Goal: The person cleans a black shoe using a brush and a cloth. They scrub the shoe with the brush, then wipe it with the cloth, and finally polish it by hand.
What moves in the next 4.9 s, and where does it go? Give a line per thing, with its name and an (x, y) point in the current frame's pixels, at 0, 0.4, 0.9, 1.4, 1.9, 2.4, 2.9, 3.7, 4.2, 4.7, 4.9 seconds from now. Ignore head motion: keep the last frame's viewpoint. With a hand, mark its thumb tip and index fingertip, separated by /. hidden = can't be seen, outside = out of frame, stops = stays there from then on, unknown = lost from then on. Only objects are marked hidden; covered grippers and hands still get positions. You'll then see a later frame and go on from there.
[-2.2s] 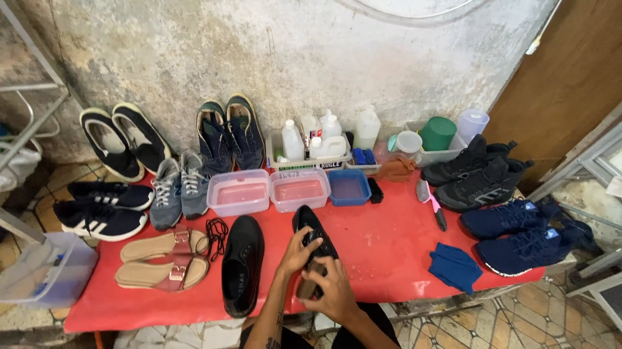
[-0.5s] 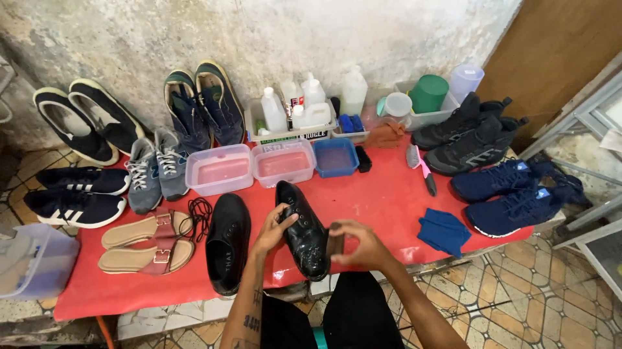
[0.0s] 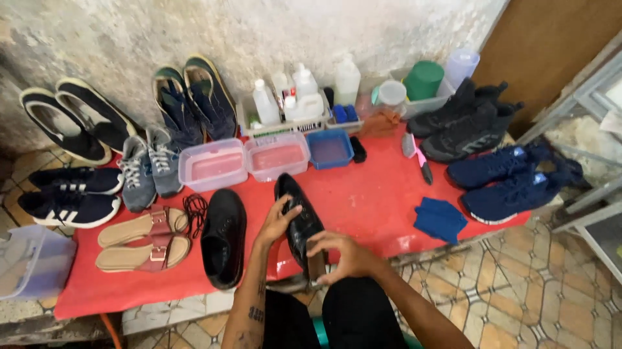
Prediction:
wooden shoe brush: (315, 265) (335, 248) (330, 241) (328, 232) (305, 245) (294, 245) (301, 266) (319, 265) (318, 249) (306, 241) (306, 235)
right hand: (318, 283)/(310, 255) (326, 267)/(333, 242) (323, 259)/(328, 234) (323, 247)/(326, 223) (293, 260)/(299, 238) (291, 260)/(290, 242) (305, 288)/(289, 264) (314, 287)/(307, 261) (313, 264)/(312, 239) (295, 256)/(299, 236) (295, 249)/(301, 228)

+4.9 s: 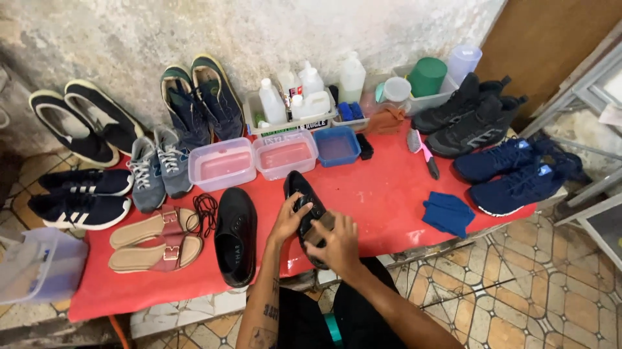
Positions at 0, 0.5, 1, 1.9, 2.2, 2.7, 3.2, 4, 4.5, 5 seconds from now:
wooden shoe brush: (318, 230) (318, 230) (338, 225) (337, 242) (338, 239) (327, 242) (327, 251) (329, 276) (331, 260) (327, 239)
right hand: (307, 244)/(313, 223) (308, 247)/(312, 226) (329, 243)/(331, 220) (337, 263)/(330, 240) (337, 260)/(330, 237) (323, 259)/(319, 235) (327, 274)/(322, 244) (328, 295)/(321, 268) (317, 284)/(317, 252) (315, 252)/(317, 232)

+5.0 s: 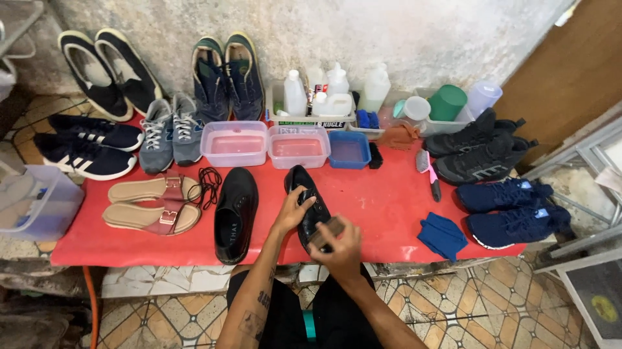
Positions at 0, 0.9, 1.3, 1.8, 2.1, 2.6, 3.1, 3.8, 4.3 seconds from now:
wooden shoe brush: (326, 234) (308, 238) (318, 224) (329, 226) (336, 221) (337, 227) (343, 240) (324, 259) (322, 241)
right hand: (312, 244)/(318, 225) (293, 255)/(295, 240) (303, 234)/(309, 217) (316, 234)/(323, 214) (322, 232)/(330, 215) (331, 243)/(332, 219) (340, 258)/(338, 233) (318, 276)/(315, 248) (308, 256)/(319, 237)

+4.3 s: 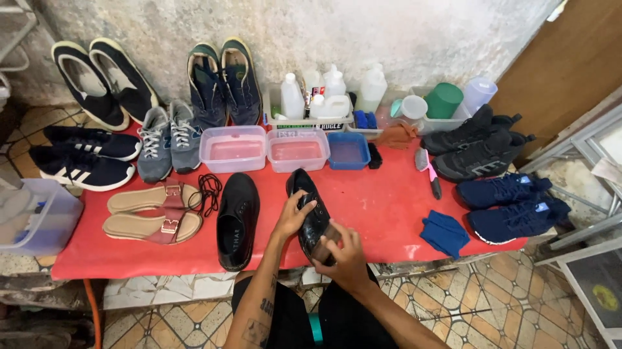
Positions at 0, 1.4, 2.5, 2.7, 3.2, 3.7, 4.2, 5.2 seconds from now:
wooden shoe brush: (326, 245) (314, 239) (338, 223) (337, 223) (343, 232) (345, 257) (400, 224) (402, 225)
right hand: (313, 261)/(323, 242) (302, 251)/(310, 238) (326, 232)/(338, 215) (324, 239)/(334, 216) (335, 246)/(344, 226) (339, 277)/(342, 251) (385, 234)/(406, 216) (426, 210)/(438, 205)

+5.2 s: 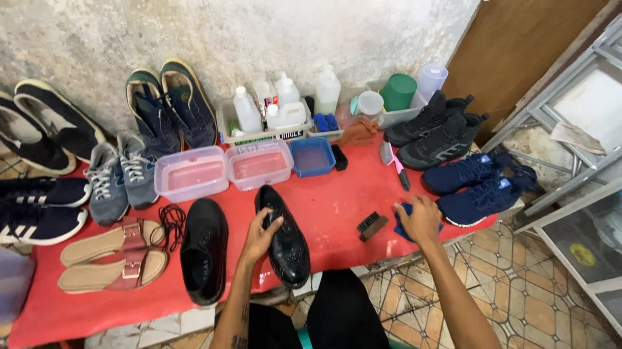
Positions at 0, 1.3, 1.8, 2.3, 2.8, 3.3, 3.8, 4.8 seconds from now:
orange-brown cloth: (358, 133) (356, 147) (330, 246) (293, 251) (292, 245) (290, 260) (286, 267) (281, 265)
right hand: (395, 206)/(407, 198) (363, 137)/(367, 140) (325, 245)/(324, 233) (297, 265)/(287, 234) (284, 252)/(289, 226) (290, 285)/(277, 260) (284, 294)/(272, 272) (273, 290)/(263, 274)

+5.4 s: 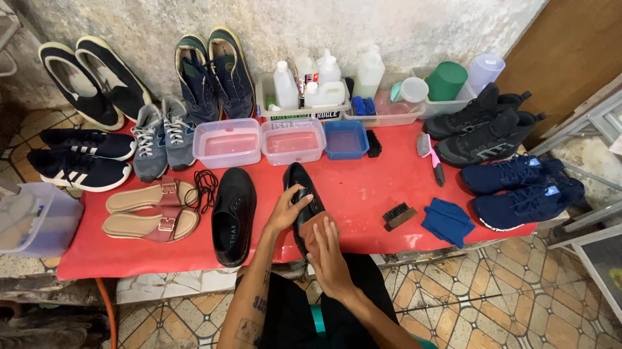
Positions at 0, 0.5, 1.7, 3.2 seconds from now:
right hand: (307, 252)/(315, 223) (308, 265)/(313, 238) (312, 262)/(317, 235) (293, 250)/(299, 222)

